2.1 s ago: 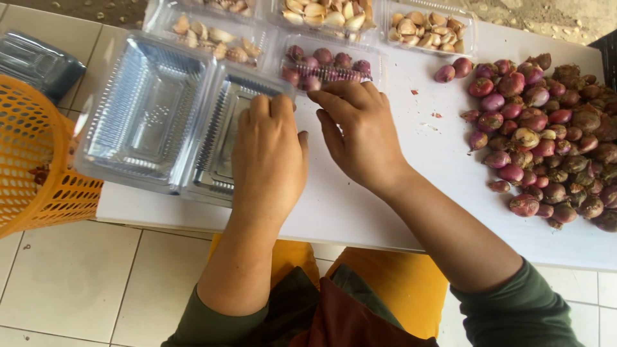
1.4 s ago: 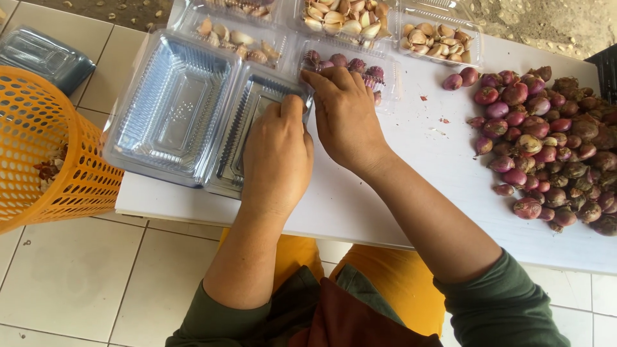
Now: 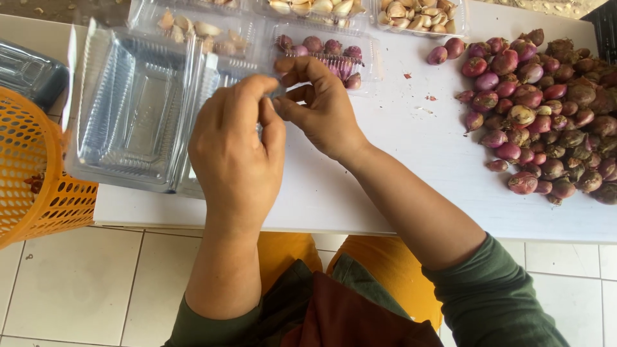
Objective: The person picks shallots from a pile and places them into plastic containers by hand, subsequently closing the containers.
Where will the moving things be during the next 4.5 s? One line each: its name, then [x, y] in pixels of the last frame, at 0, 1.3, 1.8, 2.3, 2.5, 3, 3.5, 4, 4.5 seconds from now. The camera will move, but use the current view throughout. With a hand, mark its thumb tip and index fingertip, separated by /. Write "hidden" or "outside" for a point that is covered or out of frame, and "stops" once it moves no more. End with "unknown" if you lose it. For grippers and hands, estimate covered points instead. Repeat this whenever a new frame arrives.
clear plastic clamshell container: [178, 108] [433, 153] [431, 194] [418, 159] [408, 165] [410, 175] [389, 147] [410, 150] [380, 128]
left hand: [259, 103]/[270, 87] [410, 137]/[406, 121] [397, 156]/[435, 115] [362, 149]/[355, 136] [362, 157]/[347, 154] [374, 146]/[365, 107] [344, 130]/[344, 72] [361, 125]/[379, 67] [335, 110]/[350, 72]
right hand: [273, 102]/[278, 71] [511, 143]/[492, 109] [482, 160]/[459, 145] [475, 123]/[485, 114] [411, 176]/[427, 151] [410, 181]/[406, 170] [401, 152]/[398, 145] [410, 159]/[400, 146] [397, 141]/[388, 126]

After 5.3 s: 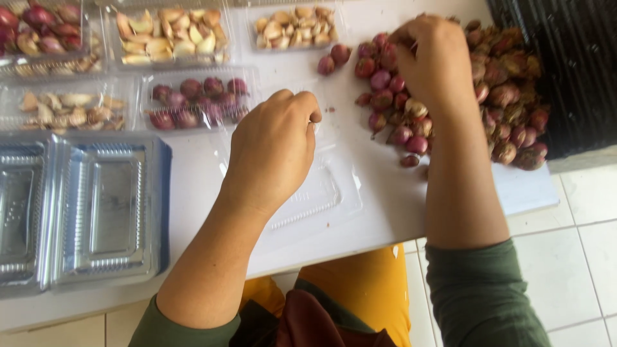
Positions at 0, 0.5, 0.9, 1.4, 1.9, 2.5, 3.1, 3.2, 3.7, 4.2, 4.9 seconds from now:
large reddish-purple shallot: hidden [392, 50] [382, 48] [337, 101] [339, 120] [322, 172] [322, 168] [325, 167] [327, 166] stops
glossy purple shallot: hidden hidden hidden hidden [374, 81] [374, 81] [374, 81] [374, 81] [377, 81] [343, 149] [305, 164]
left hand: [304, 126]/[312, 123] [299, 102]/[302, 91] [304, 106]/[309, 92] [326, 110]/[328, 84] [326, 125]/[314, 126] [290, 162]/[290, 166] [318, 174]/[311, 162] [316, 175]/[313, 160] [316, 170]/[325, 165] [331, 171]/[311, 163] [302, 181]/[293, 159]
right hand: [403, 45]/[395, 40] [387, 57]/[394, 42] [381, 61]/[385, 31] [332, 118]/[323, 96] [335, 138]/[327, 115] [327, 185]/[314, 175] [328, 187]/[332, 170] [332, 164]/[331, 149] [376, 88]/[390, 85] [345, 163]/[337, 144] [335, 176]/[339, 153]

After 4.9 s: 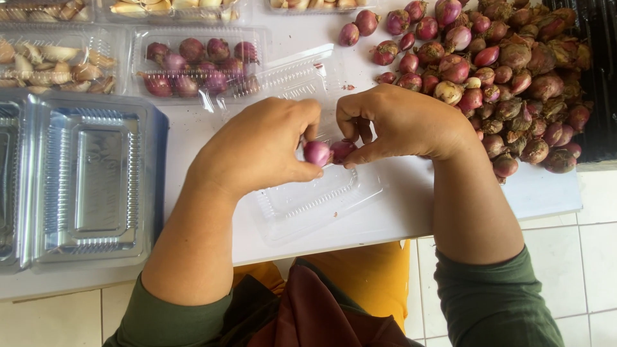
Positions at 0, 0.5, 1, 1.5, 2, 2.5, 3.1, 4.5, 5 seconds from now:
clear plastic clamshell container: [297, 143] [297, 143] [297, 143] [298, 127] stops
large reddish-purple shallot: [342, 150] [339, 153] [336, 152] [340, 143] [336, 146] [334, 139] [333, 148] [335, 142] [333, 143]
round dark red shallot: [386, 52] [386, 52] [386, 52] [386, 52] [386, 52] [386, 52] [380, 53] [355, 158] [355, 158]
left hand: [312, 170]/[303, 145] [314, 188]/[304, 154] [310, 178]/[304, 159] [307, 154]/[305, 141] [321, 166]/[311, 135] [321, 166]/[313, 134] [323, 168]/[318, 132] [335, 152]/[321, 139] [337, 150]/[319, 142]
right hand: [349, 167]/[355, 141] [344, 170]/[332, 152] [341, 164]/[342, 154] [344, 155]/[334, 138] [342, 159]/[340, 139] [345, 165]/[341, 134] [376, 68]/[386, 49] [430, 30]/[443, 38] [373, 61]/[341, 24]

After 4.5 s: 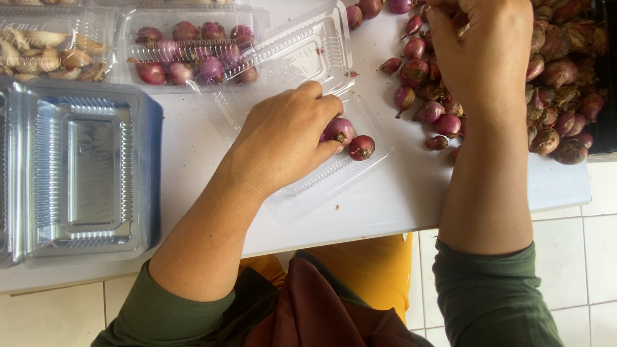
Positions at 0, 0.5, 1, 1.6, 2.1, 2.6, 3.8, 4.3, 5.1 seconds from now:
small pale pink shallot: [353, 16] hidden hidden [358, 36] [351, 129] [318, 161] stops
round red shallot: [370, 6] [370, 6] hidden hidden [379, 126] [340, 163] stops
left hand: [339, 142]/[324, 129] [341, 140]/[322, 132] [338, 140]/[322, 132] [297, 146]/[315, 133] [307, 142]/[305, 143] [310, 145]/[309, 141] [312, 127]/[308, 139] [311, 126]/[310, 135] [274, 124]/[272, 135]
right hand: [442, 10]/[456, 19] [379, 45]/[345, 6] [352, 57]/[346, 18] [364, 36]/[371, 31] [362, 145]/[345, 123] [335, 178]/[317, 157] [412, 57]/[427, 64] [398, 91]/[414, 62] [314, 169]/[303, 155]

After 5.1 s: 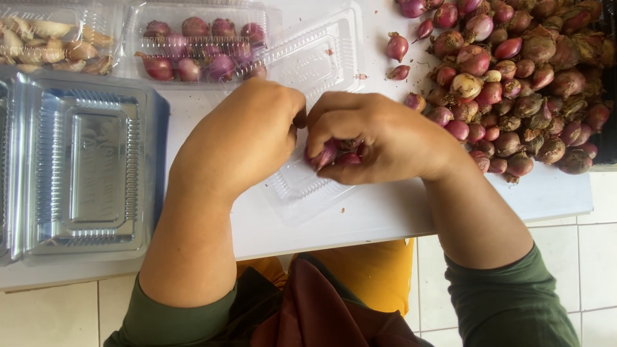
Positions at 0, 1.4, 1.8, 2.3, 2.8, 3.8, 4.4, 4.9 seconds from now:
round purple shallot: [323, 154] [318, 140] stops
small red shallot: [397, 46] [398, 43] [292, 160] [301, 164] hidden hidden hidden hidden
oval dark red shallot: [399, 72] [399, 72] [399, 72] [399, 72] [399, 72] [389, 83] [296, 194] [299, 188]
left hand: [282, 126]/[280, 137] [263, 156]/[278, 156] [285, 154]/[281, 161] [290, 156]/[281, 146] [293, 136]/[287, 151] [306, 142]/[305, 147] [279, 150]/[280, 163] [310, 171]/[292, 176]
right hand: [323, 173]/[313, 159] [400, 44]/[401, 21] [295, 171]/[299, 163] [297, 161]/[305, 157] [358, 69]/[351, 74] [379, 90]/[385, 72] [308, 227]/[288, 190] [337, 131]/[338, 130]

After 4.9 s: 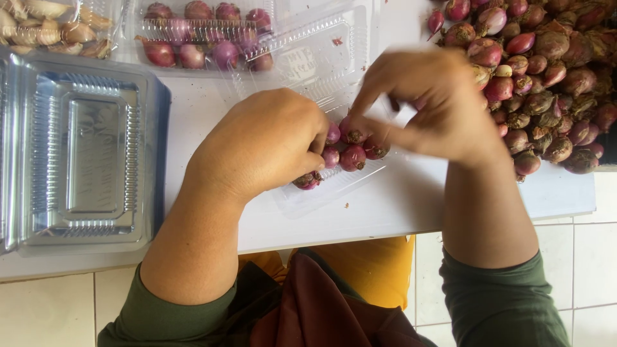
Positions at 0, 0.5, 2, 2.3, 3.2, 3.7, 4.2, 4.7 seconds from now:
slender pointed shallot: [427, 77] [428, 76] [330, 178] stops
tiny red shallot: [408, 94] [408, 94] [408, 94] [409, 93] [342, 173] stops
left hand: [319, 161]/[300, 166] [307, 178]/[290, 179] [305, 175]/[318, 168] [305, 175]/[324, 181] [311, 152]/[311, 162] [308, 147]/[320, 163] [306, 148]/[309, 156] [306, 147]/[299, 148]
right hand: [352, 119]/[351, 120] [436, 86]/[438, 72] [427, 87]/[425, 70] [418, 96]/[405, 85] [347, 170]/[340, 169] [356, 163]/[355, 159] [345, 174]/[344, 167] [445, 39]/[429, 25]

